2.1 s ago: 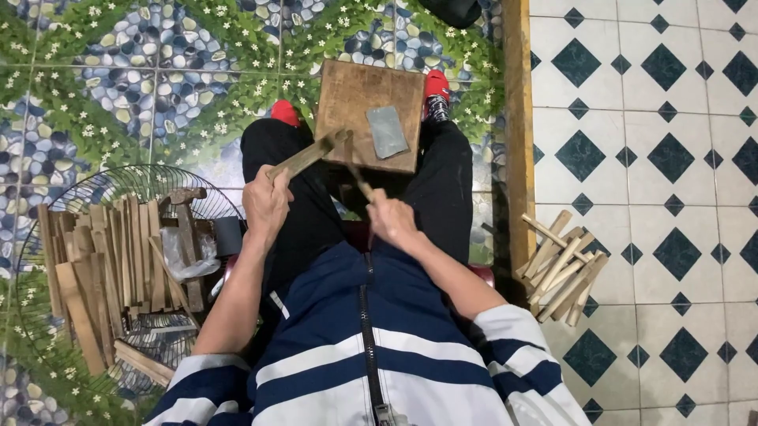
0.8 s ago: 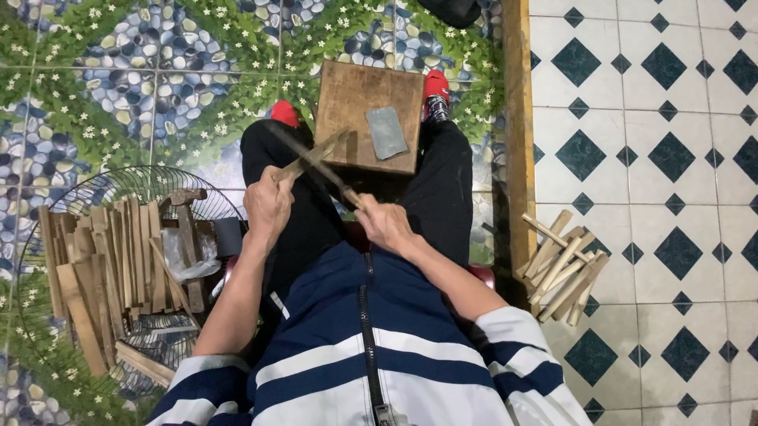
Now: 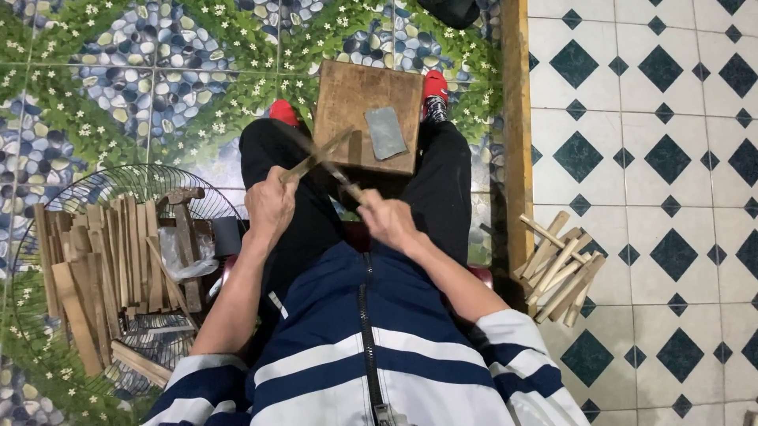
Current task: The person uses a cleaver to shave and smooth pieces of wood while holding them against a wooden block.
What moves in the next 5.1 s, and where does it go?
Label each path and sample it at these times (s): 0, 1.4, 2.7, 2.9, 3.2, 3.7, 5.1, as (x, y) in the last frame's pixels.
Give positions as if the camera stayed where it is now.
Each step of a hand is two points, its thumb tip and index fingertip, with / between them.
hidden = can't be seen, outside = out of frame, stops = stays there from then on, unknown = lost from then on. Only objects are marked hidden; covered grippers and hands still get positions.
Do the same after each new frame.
wooden-handled cleaver: (326, 163) (332, 166) (410, 91) (421, 100) (407, 110) (311, 171) (326, 162)
flat bamboo strip: (314, 157) (317, 157) (381, 173) (384, 175) (356, 160) (318, 173) (315, 171)
left hand: (291, 178)/(286, 182) (295, 181)/(288, 180) (342, 220)/(332, 178) (349, 220)/(353, 209) (322, 198)/(324, 189) (303, 192)/(294, 179) (286, 172)/(280, 161)
right hand: (361, 211)/(365, 200) (364, 207)/(371, 197) (377, 170)/(392, 184) (392, 166)/(401, 184) (397, 154)/(400, 166) (355, 221)/(358, 210) (360, 207)/(368, 200)

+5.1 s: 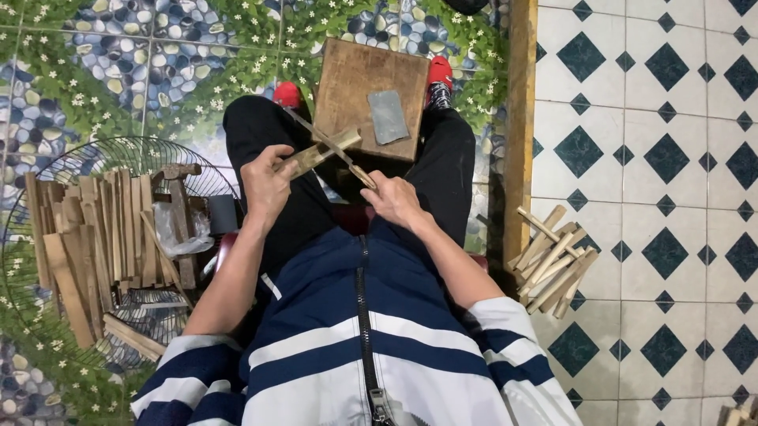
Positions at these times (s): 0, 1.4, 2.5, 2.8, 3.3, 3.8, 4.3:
wooden-handled cleaver: (329, 144) (358, 138) (339, 149) (367, 143) (357, 126) (362, 131) (359, 134)
flat bamboo strip: (319, 153) (316, 151) (320, 150) (316, 148) (313, 130) (317, 136) (321, 136)
left hand: (289, 153)/(282, 141) (302, 158)/(290, 142) (301, 157)/(296, 148) (296, 156)/(291, 147) (294, 135)/(292, 127) (299, 140)/(294, 133) (299, 144)/(294, 135)
right hand: (362, 192)/(370, 186) (376, 181)/(388, 182) (361, 192)/(374, 191) (380, 183)/(391, 186) (377, 181)/(389, 183) (380, 180)/(390, 180) (373, 183)/(386, 182)

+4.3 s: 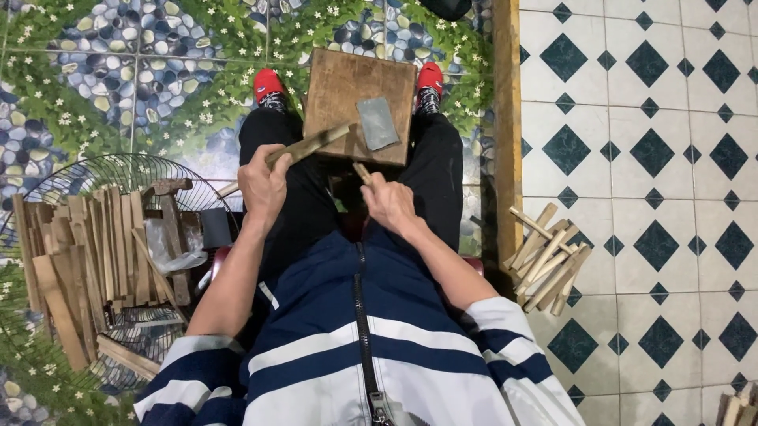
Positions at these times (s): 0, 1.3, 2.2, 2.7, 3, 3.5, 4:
wooden-handled cleaver: (346, 142) (354, 137) (356, 146) (354, 140) (319, 150) (325, 153) (341, 144)
left hand: (286, 155)/(281, 146) (292, 161)/(289, 151) (293, 160)/(293, 153) (293, 161)/(293, 152) (294, 162)/(294, 153) (295, 163)/(294, 154) (295, 167)/(285, 149)
right hand: (362, 190)/(375, 189) (379, 187)/(388, 187) (376, 190)/(384, 190) (380, 188)/(387, 187) (363, 197)/(371, 196) (364, 198)/(375, 197) (372, 195)/(382, 194)

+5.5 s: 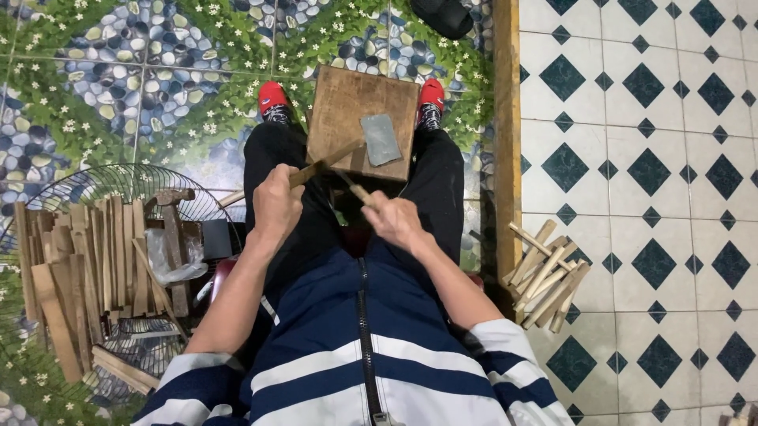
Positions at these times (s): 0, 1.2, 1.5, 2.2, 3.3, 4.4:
wooden-handled cleaver: (334, 169) (360, 157) (320, 168) (365, 161) (343, 175) (327, 126)
flat bamboo strip: (322, 163) (317, 168) (322, 163) (317, 169) (321, 169) (281, 155)
left hand: (302, 188)/(294, 173) (301, 189)/(293, 176) (300, 190)/(292, 175) (299, 190)/(295, 179) (309, 189)/(303, 182) (257, 165)/(250, 166)
right hand: (364, 210)/(376, 207) (383, 204)/(393, 206) (363, 218)/(373, 216) (388, 204)/(397, 205) (368, 210)/(378, 209) (347, 167)/(363, 167)

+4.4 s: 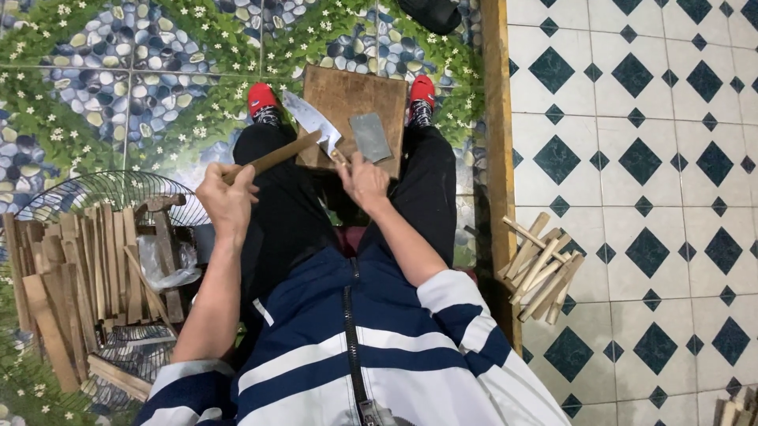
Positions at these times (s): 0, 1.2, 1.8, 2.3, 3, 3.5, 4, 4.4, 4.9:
wooden-handled cleaver: (317, 127) (329, 115) stops
flat bamboo strip: (272, 157) (288, 158) (320, 168) (326, 171) stops
gray sandpaper piece: (371, 137) (369, 147) (381, 164) (386, 159) (345, 156) (343, 156) (334, 163) (346, 149) (343, 150)
left hand: (249, 168)/(242, 169) (261, 173)/(255, 171) (298, 189)/(291, 181) (313, 192)/(308, 182) (320, 197)/(317, 186) stops
right hand: (340, 166)/(356, 166) (357, 163)/(376, 138) (372, 175)/(402, 145) (385, 163)/(395, 172) (364, 165)/(347, 147) (362, 162)/(347, 146) (347, 166)/(335, 151) (362, 157)/(349, 137) (360, 158)/(348, 141)

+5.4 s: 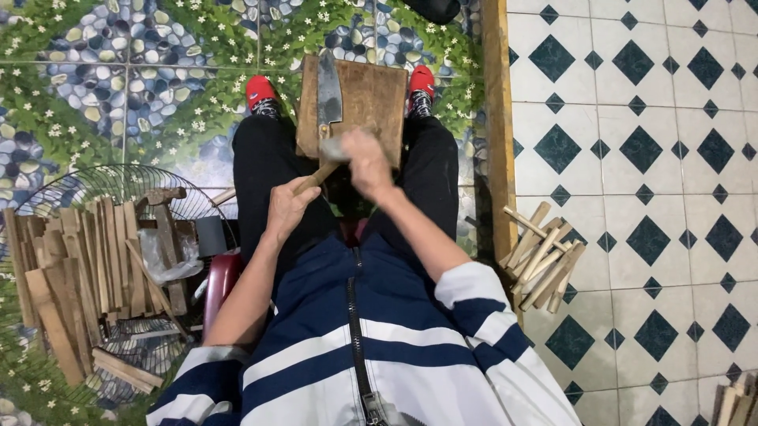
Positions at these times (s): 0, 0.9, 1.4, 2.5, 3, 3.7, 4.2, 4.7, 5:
flat bamboo strip: (327, 168) (327, 169) (328, 166) (327, 169) (328, 168) (335, 162) (336, 164) (339, 180) (334, 176)
gray sandpaper piece: (338, 149) (345, 146) (372, 130) (356, 139) (354, 140) (330, 171) (333, 168) (344, 174) (342, 161)
left hand: (319, 189)/(316, 182) (320, 191)/(317, 181) (317, 191)/(313, 181) (317, 191)/(314, 185) (318, 192)/(314, 183) (320, 192)/(314, 181) (322, 195)/(316, 179) (327, 196)/(330, 194) (325, 195)/(328, 191)
right hand: (354, 155)/(341, 138) (362, 154)/(346, 137) (375, 134)/(391, 146) (366, 151)/(351, 135) (367, 142)/(348, 132) (356, 172)/(325, 163) (358, 171)/(330, 158) (361, 180)/(343, 166) (359, 172)/(341, 156)

